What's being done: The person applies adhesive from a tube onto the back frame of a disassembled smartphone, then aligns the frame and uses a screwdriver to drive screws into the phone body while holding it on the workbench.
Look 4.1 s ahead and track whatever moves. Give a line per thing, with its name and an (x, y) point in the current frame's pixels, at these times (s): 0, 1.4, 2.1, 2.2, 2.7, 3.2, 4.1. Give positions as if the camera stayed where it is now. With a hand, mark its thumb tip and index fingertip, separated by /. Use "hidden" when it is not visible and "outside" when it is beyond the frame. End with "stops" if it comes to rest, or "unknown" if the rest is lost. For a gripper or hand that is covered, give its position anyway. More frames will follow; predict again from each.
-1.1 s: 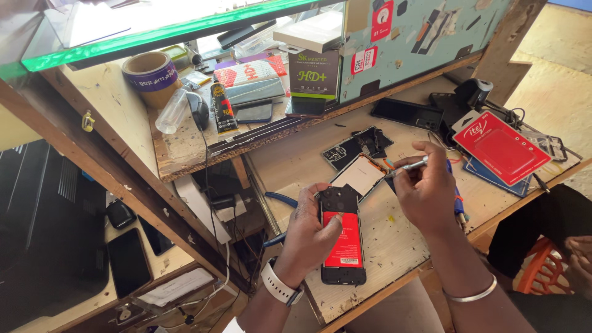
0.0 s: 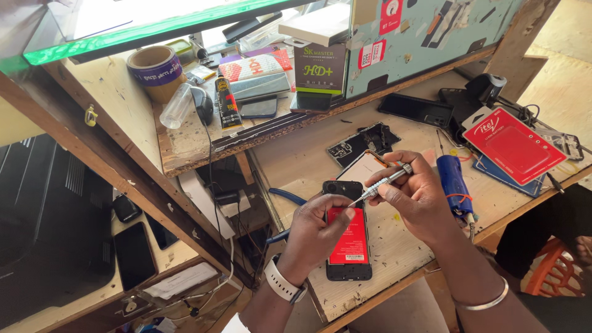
left hand: (353, 212)/(351, 205) (340, 202)/(342, 205) (339, 202)/(340, 203) (340, 202)/(340, 204) (338, 202)/(338, 203) (338, 204)/(338, 205) (341, 209)/(340, 207)
right hand: (385, 188)/(388, 159) (389, 191)/(398, 159) (367, 205)/(373, 173) (365, 201)/(374, 170) (367, 202)/(370, 171) (364, 203)/(370, 168) (367, 203)/(380, 164)

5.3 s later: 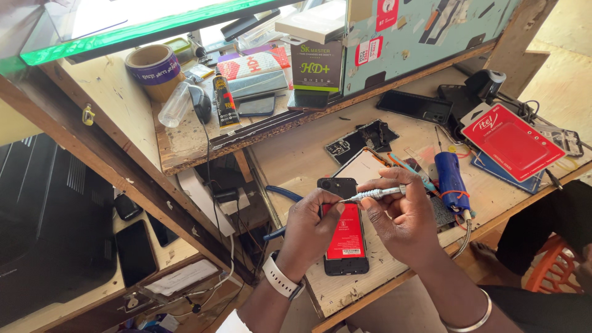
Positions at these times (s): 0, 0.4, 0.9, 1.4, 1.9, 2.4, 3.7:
silver precision screwdriver: (375, 194) (392, 201) (397, 240) (386, 243) (373, 254) (366, 246) (371, 254)
right hand: (366, 204)/(384, 173) (385, 210)/(408, 176) (389, 252)/(407, 209) (379, 256)/(394, 217) (359, 266)/(370, 233) (351, 260)/(359, 226) (360, 268)/(365, 229)

